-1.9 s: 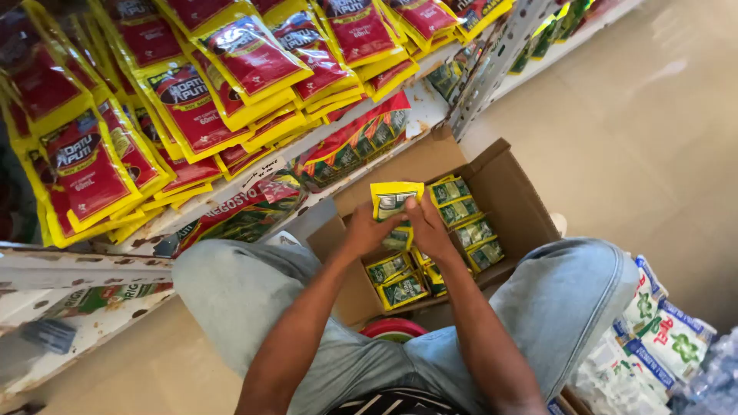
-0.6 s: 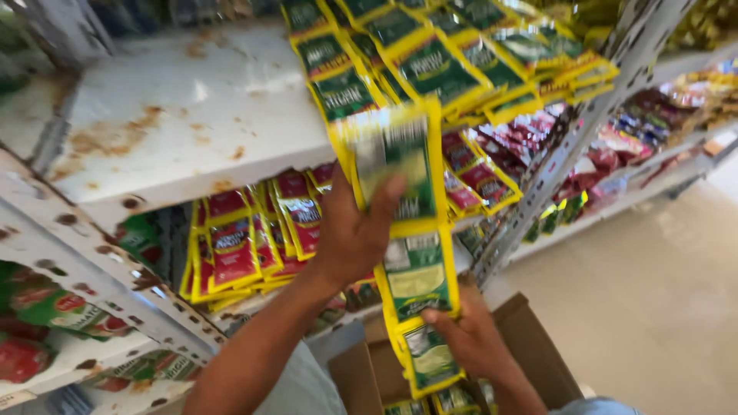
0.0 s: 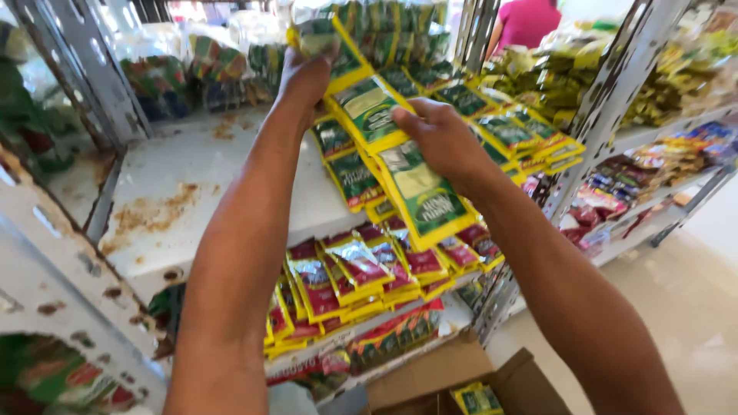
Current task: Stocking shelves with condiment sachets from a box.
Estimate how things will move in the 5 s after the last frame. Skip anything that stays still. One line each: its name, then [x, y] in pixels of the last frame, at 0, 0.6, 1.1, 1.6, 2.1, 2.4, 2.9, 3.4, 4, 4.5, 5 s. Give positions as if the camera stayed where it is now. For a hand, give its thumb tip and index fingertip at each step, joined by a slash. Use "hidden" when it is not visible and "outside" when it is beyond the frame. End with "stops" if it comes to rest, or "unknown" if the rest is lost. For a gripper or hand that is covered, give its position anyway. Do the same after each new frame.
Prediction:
green and yellow sachet strip: [371, 113] [355, 128] [362, 135] [386, 172] stops
left hand: [331, 41]/[323, 45] [332, 105]/[326, 104] [337, 113]/[317, 106] [411, 120]/[410, 101] [539, 380]/[541, 368] outside outside outside outside outside outside/[511, 408]
right hand: [395, 112]/[387, 118] [365, 129]/[379, 120] [378, 166]/[385, 163] [510, 212]/[511, 202] [584, 313]/[582, 304] [585, 404]/[582, 399] outside outside outside outside outside/[526, 413]

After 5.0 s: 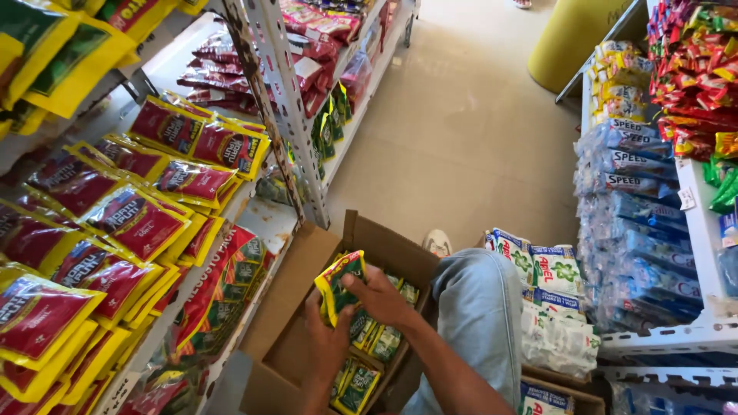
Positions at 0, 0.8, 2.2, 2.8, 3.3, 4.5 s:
green and yellow sachet strip: [340, 285] [149, 348] outside outside outside hidden
left hand: [351, 307]/[325, 284] [196, 352]/[171, 337] outside outside outside outside
right hand: [343, 279]/[335, 280] [229, 340]/[220, 321] outside outside outside [92, 241]/[49, 244]

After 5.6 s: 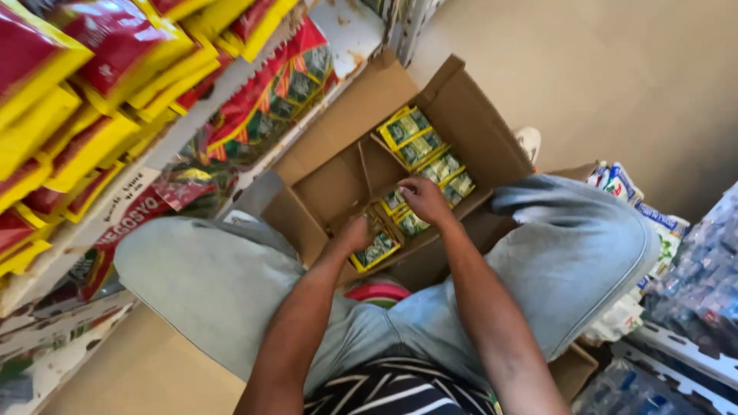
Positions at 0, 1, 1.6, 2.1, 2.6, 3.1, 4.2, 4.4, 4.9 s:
green and yellow sachet strip: [374, 246] [371, 226] [381, 170] [395, 175] [375, 159] [284, 207] hidden hidden outside
left hand: [374, 230]/[370, 226] [370, 203]/[365, 202] [388, 183]/[372, 155] [408, 198]/[395, 170] [381, 180]/[376, 161] [309, 202]/[264, 166] unknown
right hand: [400, 189]/[400, 183] [381, 230]/[374, 207] [385, 169]/[377, 156] [407, 155]/[391, 137] [378, 166]/[371, 156] [304, 196]/[271, 153] unknown

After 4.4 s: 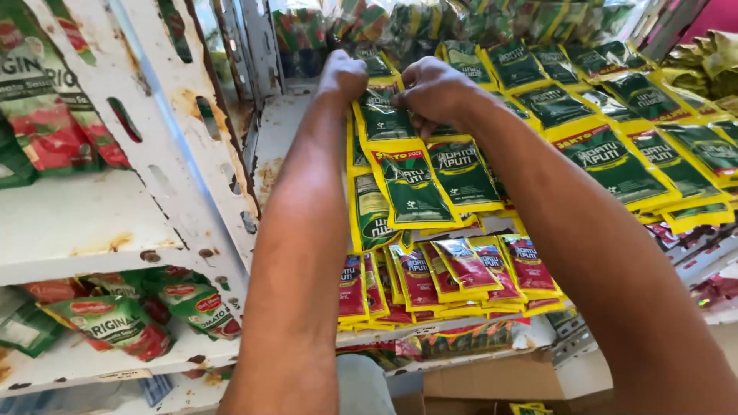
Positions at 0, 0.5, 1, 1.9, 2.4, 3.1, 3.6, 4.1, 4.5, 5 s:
green and yellow sachet strip: [384, 114] [379, 111] [382, 115] [395, 122] [383, 117] [424, 182] stops
left hand: [362, 71]/[356, 67] [354, 97]/[354, 97] [354, 73]/[343, 64] [363, 87]/[349, 79] [356, 78]/[342, 68] [622, 309]/[633, 284] outside outside outside outside
right hand: [391, 100]/[399, 106] [403, 107]/[398, 94] [410, 228]/[384, 176] [411, 231]/[404, 203] [470, 253]/[469, 221] [619, 384]/[613, 355] outside/[659, 405] outside outside outside

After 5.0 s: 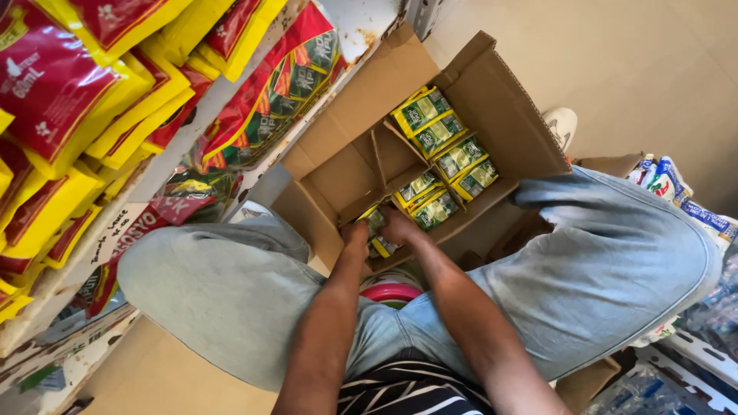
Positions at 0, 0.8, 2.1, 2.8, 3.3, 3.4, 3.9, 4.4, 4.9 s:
green and yellow sachet strip: [376, 228] [382, 197] [337, 179] [96, 313] hidden hidden hidden hidden hidden
left hand: [363, 218]/[358, 217] [383, 177]/[376, 180] [353, 187]/[331, 163] [117, 390]/[13, 298] unknown
right hand: [379, 228]/[377, 206] [396, 195]/[381, 181] [358, 179]/[348, 170] [254, 226]/[233, 185] unknown

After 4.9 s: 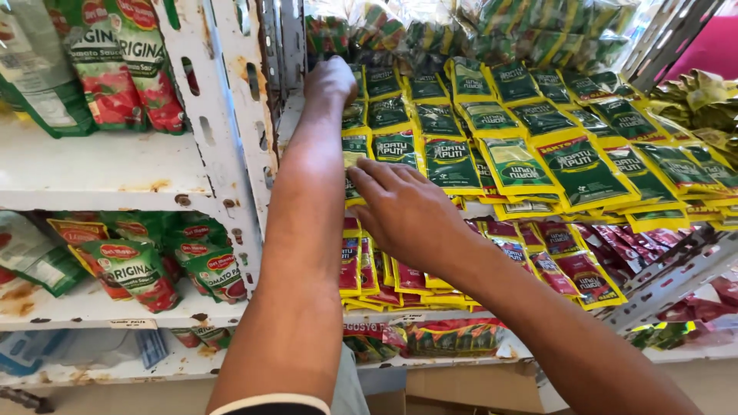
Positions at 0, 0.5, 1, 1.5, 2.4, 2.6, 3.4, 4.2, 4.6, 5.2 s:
right hand: [360, 212]/[357, 166] [381, 220]/[379, 174] [496, 287]/[489, 262] [543, 358]/[543, 336] outside outside outside outside outside outside

